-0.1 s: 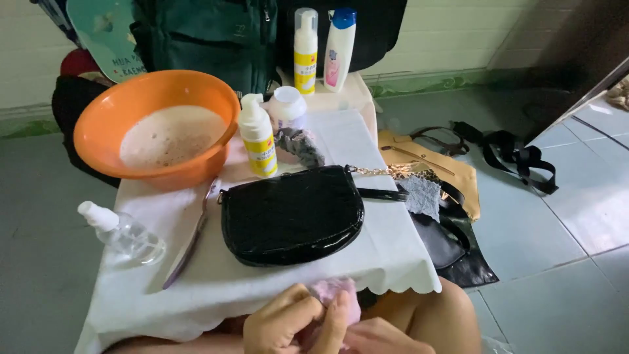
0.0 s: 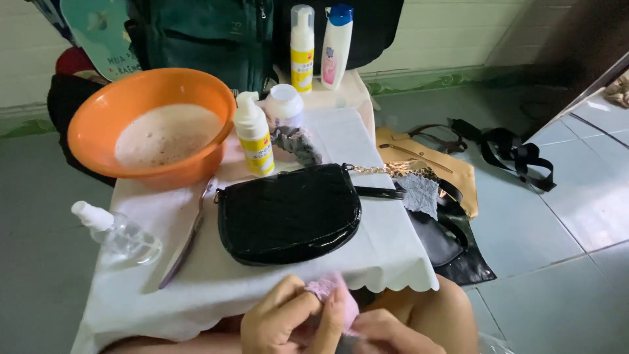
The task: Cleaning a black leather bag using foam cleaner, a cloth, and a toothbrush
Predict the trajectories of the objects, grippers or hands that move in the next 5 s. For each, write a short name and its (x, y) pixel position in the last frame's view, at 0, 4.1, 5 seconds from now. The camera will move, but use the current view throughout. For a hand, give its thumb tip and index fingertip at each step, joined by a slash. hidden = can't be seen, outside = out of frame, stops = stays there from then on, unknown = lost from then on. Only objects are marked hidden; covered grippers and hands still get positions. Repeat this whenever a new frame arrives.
pink cloth: (332, 303) (436, 246) (436, 246)
grey cloth with pink backing: (300, 146) (329, 140) (294, 321)
right hand: (362, 338)/(357, 336) (357, 124)/(352, 106) (332, 310)/(325, 309)

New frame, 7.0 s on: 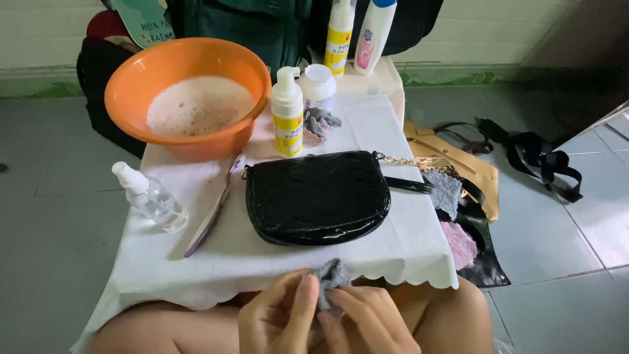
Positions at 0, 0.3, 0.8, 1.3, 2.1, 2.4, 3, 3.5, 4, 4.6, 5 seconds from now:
grey cloth with pink backing: (329, 285) (330, 284) (362, 195) (296, 223) (345, 181) (336, 183) (328, 159) (323, 155) (208, 179) (325, 169) (244, 194)
left hand: (316, 289)/(324, 280) (321, 287)/(329, 278) (264, 234)/(243, 212) (204, 230)/(226, 209) (214, 240)/(209, 214) (215, 232)/(223, 205) (190, 234)/(218, 206) (196, 232)/(225, 205) (182, 247)/(215, 212) (194, 233)/(224, 205) (190, 234)/(221, 204)
right hand: (326, 315)/(327, 303) (354, 296)/(365, 259) (360, 214)/(361, 191) (293, 253)/(297, 218) (358, 193)/(357, 165) (342, 211)/(333, 182) (344, 168)/(338, 165) (321, 169)/(315, 158) (236, 187)/(221, 168) (325, 193)/(318, 167) (263, 226)/(235, 202)

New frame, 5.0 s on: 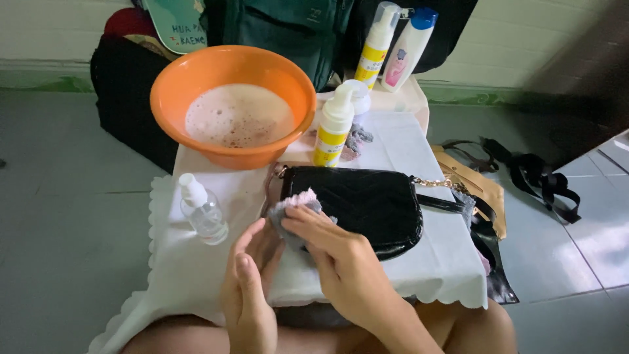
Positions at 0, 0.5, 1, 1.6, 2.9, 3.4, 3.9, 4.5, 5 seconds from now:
grey cloth with pink backing: (297, 216) (360, 258) (476, 235) (375, 287) (277, 208) (309, 239) (359, 262) (465, 225) (333, 239)
right hand: (316, 251)/(288, 225) (398, 310)/(358, 281) (494, 257)/(483, 224) (397, 298)/(386, 275) (302, 225)/(278, 220) (311, 282)/(309, 274) (377, 317)/(341, 281) (486, 242)/(466, 213) (348, 273)/(326, 247)

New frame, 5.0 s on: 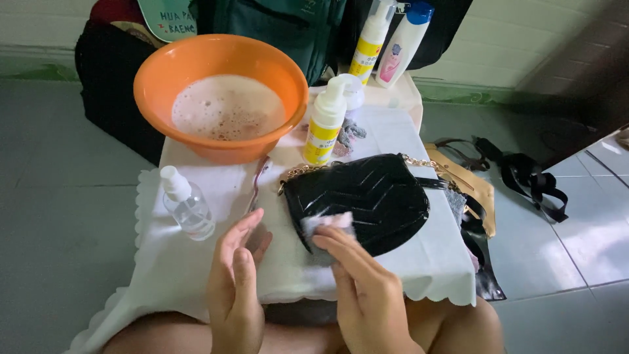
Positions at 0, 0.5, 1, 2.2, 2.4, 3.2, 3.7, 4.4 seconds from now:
grey cloth with pink backing: (326, 234) (389, 175) (295, 225) (392, 178) (334, 213) (326, 245) (428, 239) (425, 201)
black leather bag: (357, 205) (357, 205) (357, 205) (357, 205) (357, 205) (357, 205) (344, 210) (339, 211)
left hand: (244, 251)/(256, 218) (242, 250)/(255, 217) (240, 252)/(254, 219) (239, 250)/(260, 220) (242, 251)/(264, 221) (244, 256)/(261, 228) (315, 275)/(284, 224) (314, 271)/(276, 219)
right hand: (342, 269)/(320, 242) (404, 192)/(390, 168) (325, 220)/(302, 195) (410, 195)/(393, 175) (345, 248)/(324, 222) (362, 246)/(341, 225) (444, 243)/(430, 227) (444, 206)/(433, 189)

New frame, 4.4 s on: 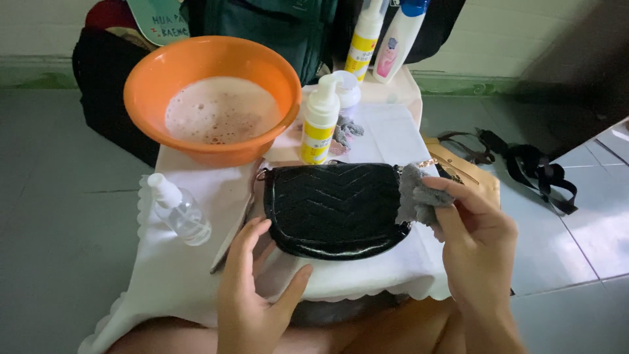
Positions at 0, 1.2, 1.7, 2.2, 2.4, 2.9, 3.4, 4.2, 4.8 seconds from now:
clear spray bottle: (181, 211) (206, 194) (282, 205) (312, 201) (311, 195) hidden hidden hidden hidden
left hand: (309, 274)/(268, 223) (229, 195)/(216, 150) (289, 221)/(314, 174) (311, 209)/(343, 172) (308, 201)/(340, 165) (299, 193)/(339, 154) (316, 187)/(353, 153) (334, 185)/(372, 153) (361, 174)/(393, 150)
right hand: (440, 204)/(428, 187) (445, 195)/(435, 188) (442, 195)/(431, 190) (446, 194)/(434, 190) stops

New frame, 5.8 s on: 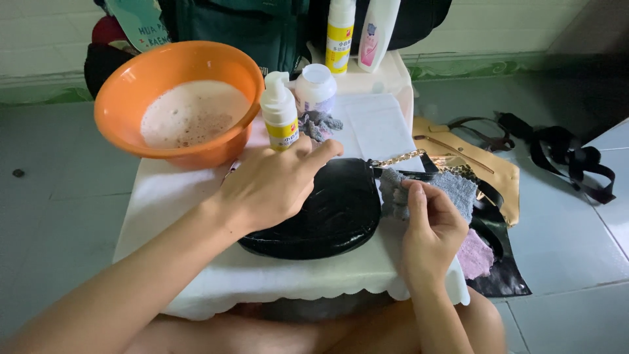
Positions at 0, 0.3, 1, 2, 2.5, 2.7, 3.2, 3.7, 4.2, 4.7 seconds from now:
grey cloth with pink backing: (394, 194) (394, 195) (389, 194) (393, 184) (329, 184) (312, 188) (288, 204) (243, 225) (365, 187) (316, 194)
clear spray bottle: hidden hidden (197, 210) (98, 229) stops
left hand: (308, 170)/(328, 147) (288, 172)/(309, 144) (206, 214)/(216, 184) (126, 215)/(48, 191) (78, 223)/(53, 197) (79, 223)/(56, 195) (71, 227)/(49, 197) (61, 230)/(52, 200) (54, 230)/(57, 201) (56, 231)/(65, 202)
right hand: (416, 191)/(407, 186) (417, 190)/(407, 185) (412, 190)/(403, 185) (404, 185)/(407, 173) (335, 198)/(326, 168) (313, 210)/(303, 182) (291, 227)/(279, 199) (252, 232)/(236, 206) (392, 176)/(379, 162) (314, 216)/(303, 194)

